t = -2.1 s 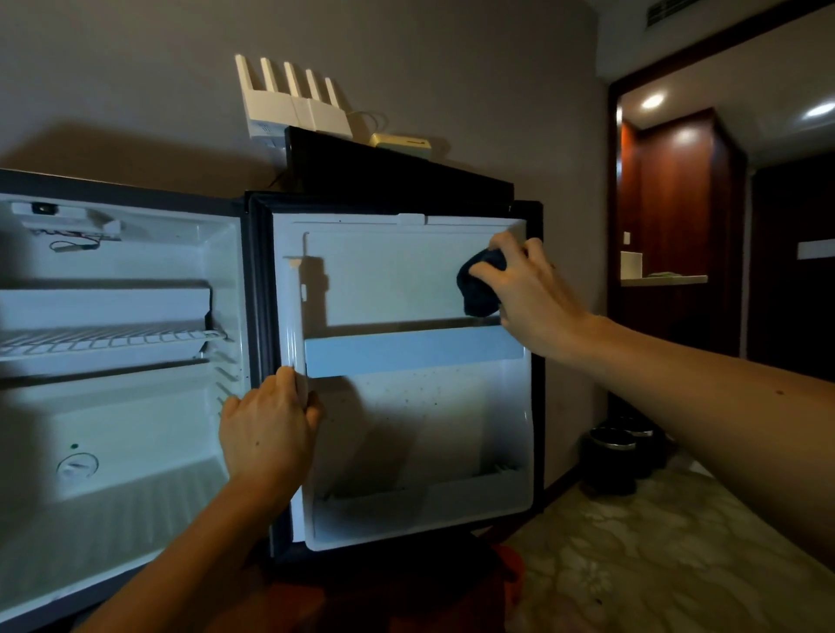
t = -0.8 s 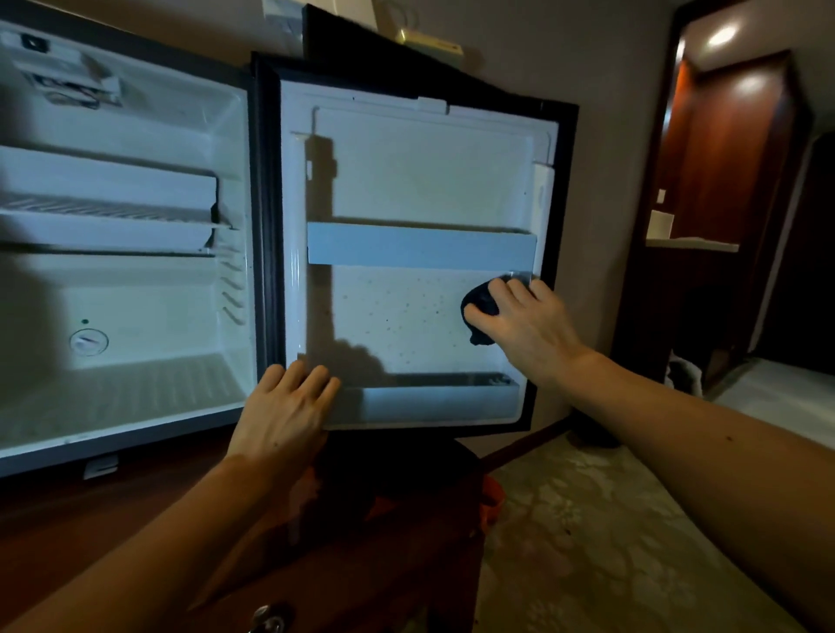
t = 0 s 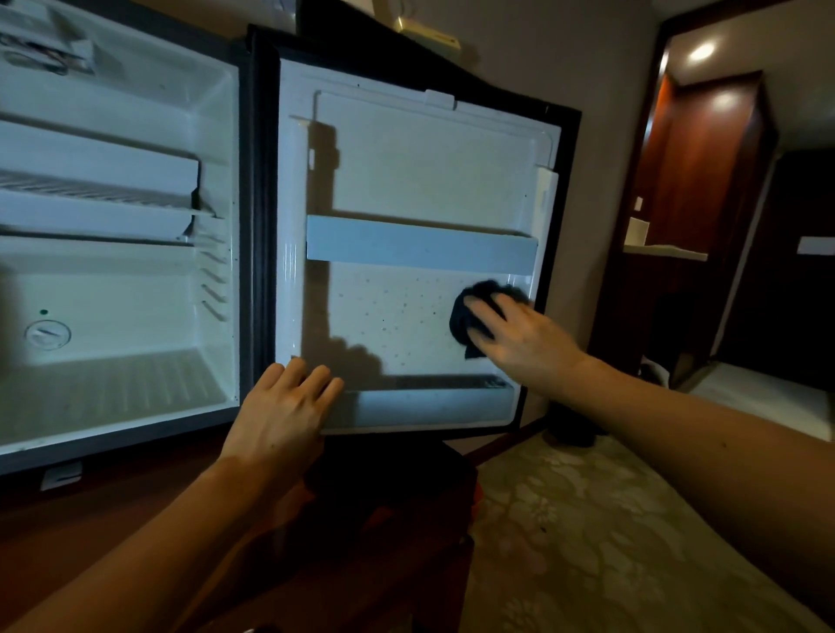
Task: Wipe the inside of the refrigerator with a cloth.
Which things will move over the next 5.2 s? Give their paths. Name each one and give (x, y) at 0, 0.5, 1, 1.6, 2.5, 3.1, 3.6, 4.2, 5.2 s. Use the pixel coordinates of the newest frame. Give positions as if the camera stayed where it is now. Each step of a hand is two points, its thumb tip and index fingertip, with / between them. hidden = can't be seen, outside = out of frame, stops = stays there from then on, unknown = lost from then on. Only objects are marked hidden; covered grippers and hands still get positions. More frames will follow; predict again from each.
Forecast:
dark cleaning cloth: (480, 315) (477, 351) (479, 346) (468, 322) (461, 353) (456, 308) (448, 350) (445, 319) (423, 321)
right hand: (493, 333)/(483, 329) (490, 371)/(479, 368) (503, 356)/(482, 350) (489, 343)/(469, 334) (493, 375)/(473, 373) (485, 321)/(459, 308) (472, 364)/(451, 362) (469, 333)/(446, 324) (456, 336)/(424, 331)

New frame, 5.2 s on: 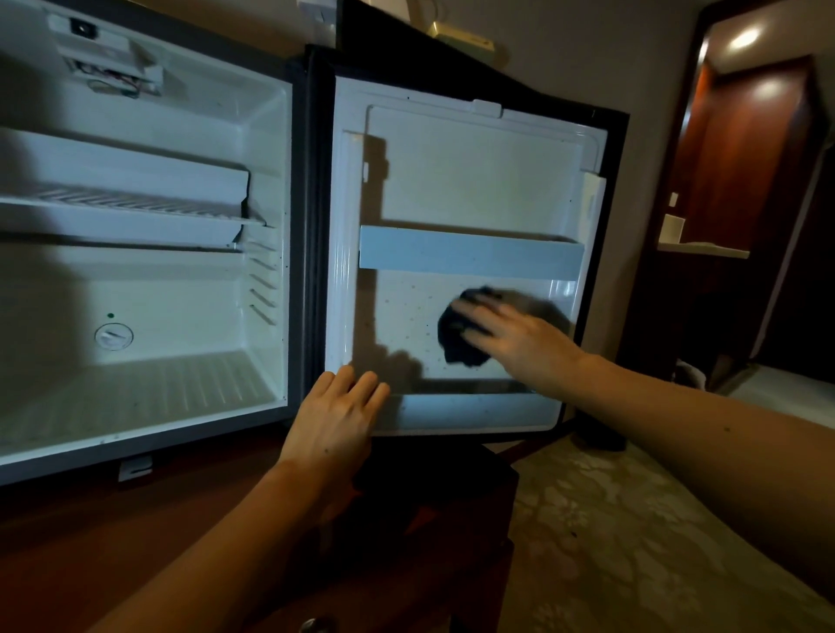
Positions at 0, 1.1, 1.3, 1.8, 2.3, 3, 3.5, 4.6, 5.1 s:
dark cleaning cloth: (466, 326) (459, 332) (442, 340) (436, 361) (437, 362) (420, 315) (403, 353) (389, 314) (374, 316)
left hand: (355, 452)/(372, 403) (358, 468)/(375, 401) (355, 463)/(371, 406) (355, 453)/(371, 404) (347, 478)/(368, 403) (349, 477)/(370, 405) (343, 482)/(363, 409) stops
right hand: (499, 342)/(467, 336) (490, 343)/(458, 334) (470, 351)/(445, 350) (452, 376)/(448, 382) (457, 381)/(449, 383) (454, 327)/(423, 312) (422, 364)/(409, 366) (423, 321)/(393, 313) (397, 320)/(375, 308)

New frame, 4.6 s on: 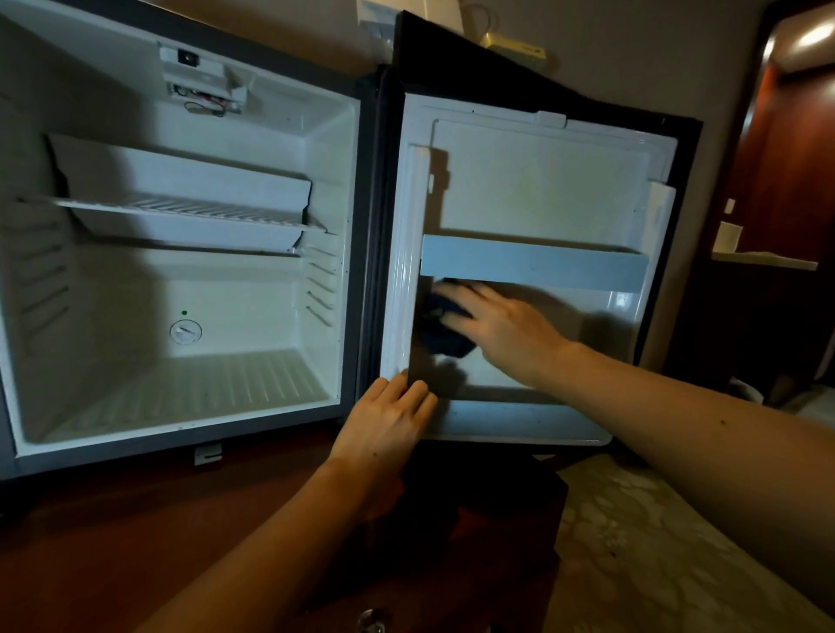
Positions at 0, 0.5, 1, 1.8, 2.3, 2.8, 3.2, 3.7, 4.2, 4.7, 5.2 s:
dark cleaning cloth: (445, 320) (432, 322) (461, 365) (567, 372) (582, 412) (598, 475) (622, 474) (586, 438) (589, 448) (599, 421) (585, 439)
left hand: (397, 477)/(422, 409) (396, 483)/(421, 409) (397, 463)/(419, 412) (391, 447)/(417, 405) (639, 500)/(575, 375) (580, 501)/(581, 430) (478, 462)/(470, 389) (402, 451)/(414, 401) stops
right hand: (479, 328)/(449, 319) (455, 326)/(432, 314) (482, 384)/(471, 388) (589, 383)/(564, 369) (598, 409)/(591, 390) (609, 444)/(556, 437) (615, 468)/(623, 439) (605, 478)/(577, 449) (618, 474)/(587, 453) (624, 442)/(593, 422) (608, 459)/(573, 444)

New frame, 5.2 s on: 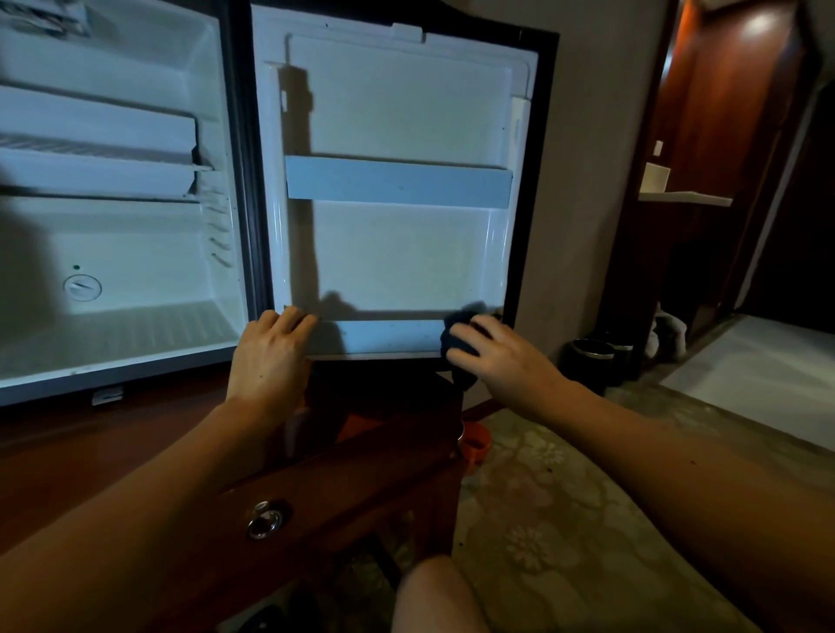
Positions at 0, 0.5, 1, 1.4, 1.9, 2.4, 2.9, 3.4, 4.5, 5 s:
dark cleaning cloth: (465, 345) (465, 349) (447, 321) (434, 328) (424, 346) (406, 351) (404, 327) (394, 344) (378, 357) (366, 340)
left hand: (300, 370)/(308, 326) (301, 372)/(310, 325) (298, 373)/(308, 326) (294, 374)/(308, 328) (291, 377)/(307, 329) (293, 372)/(310, 322) (295, 369)/(310, 317) (292, 367)/(309, 311) (294, 364)/(304, 296) (287, 358)/(298, 314)
right hand: (484, 359)/(454, 350) (484, 365)/(458, 352) (466, 336)/(441, 318) (453, 340)/(429, 329) (440, 367)/(416, 357) (424, 374)/(398, 365) (420, 349)/(396, 328) (409, 372)/(384, 360) (395, 388)/(368, 377) (382, 358)/(356, 339)

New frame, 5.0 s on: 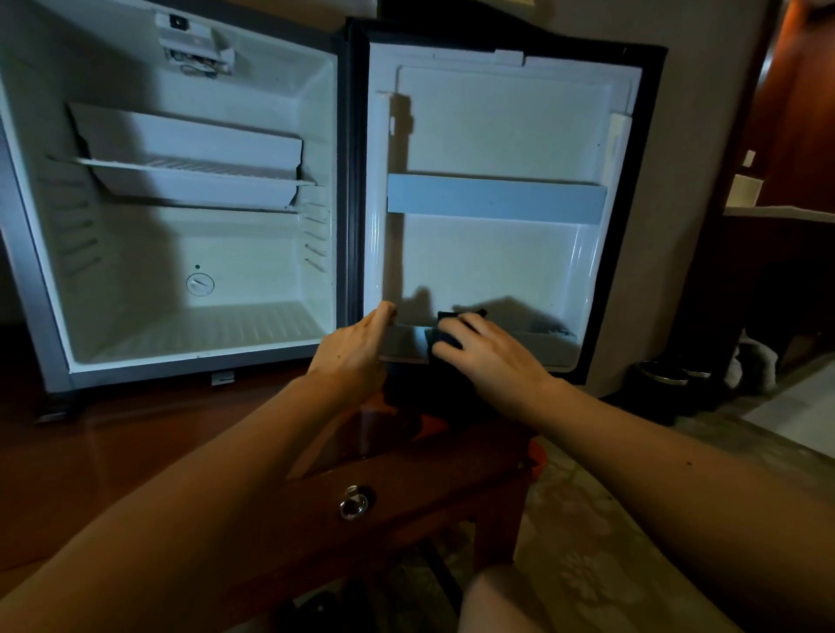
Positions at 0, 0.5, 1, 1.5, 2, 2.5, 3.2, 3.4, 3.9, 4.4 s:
dark cleaning cloth: (450, 345) (431, 346) (399, 357) (500, 361) (583, 358) (576, 318) (405, 248) (378, 209) (445, 219) (573, 222)
mini fridge door: (494, 210) (496, 211) (497, 211) (488, 212) (484, 215) (483, 217) (489, 224) stops
left hand: (377, 357)/(391, 317) (359, 353)/(392, 306) (385, 375)/(408, 313) (382, 357)/(403, 313) (400, 358)/(410, 308) (416, 343)/(410, 316) (437, 346)/(423, 319) (442, 338)/(417, 325) (444, 339)/(411, 328) (452, 335)/(418, 330)
right hand: (464, 363)/(441, 344) (448, 372)/(427, 350) (409, 385)/(387, 378) (541, 413)/(501, 387) (595, 406)/(570, 368) (579, 334)/(570, 306) (436, 274)/(389, 240) (402, 235)/(360, 207) (480, 241)/(434, 219) (598, 253)/(567, 219)

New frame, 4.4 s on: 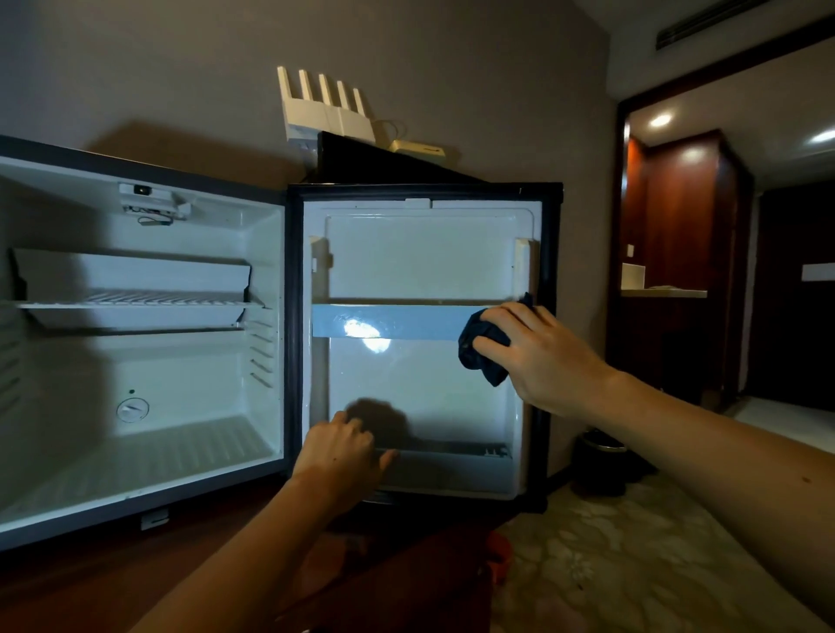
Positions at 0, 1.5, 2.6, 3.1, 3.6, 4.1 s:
dark cleaning cloth: (488, 342) (570, 350) (230, 279) (152, 293) (111, 308) (115, 315)
mini fridge door: (423, 343) (441, 371) (190, 387) (155, 381) (150, 348) (150, 334)
left hand: (399, 447)/(366, 444) (542, 315)/(550, 238) (120, 269)/(140, 186) (86, 321)/(76, 192) (84, 341)/(67, 253) (131, 352)/(101, 273)
right hand: (511, 365)/(483, 339) (566, 346)/(546, 269) (235, 350)/(138, 211) (170, 331)/(82, 225) (137, 334)/(85, 259) (120, 314)/(122, 291)

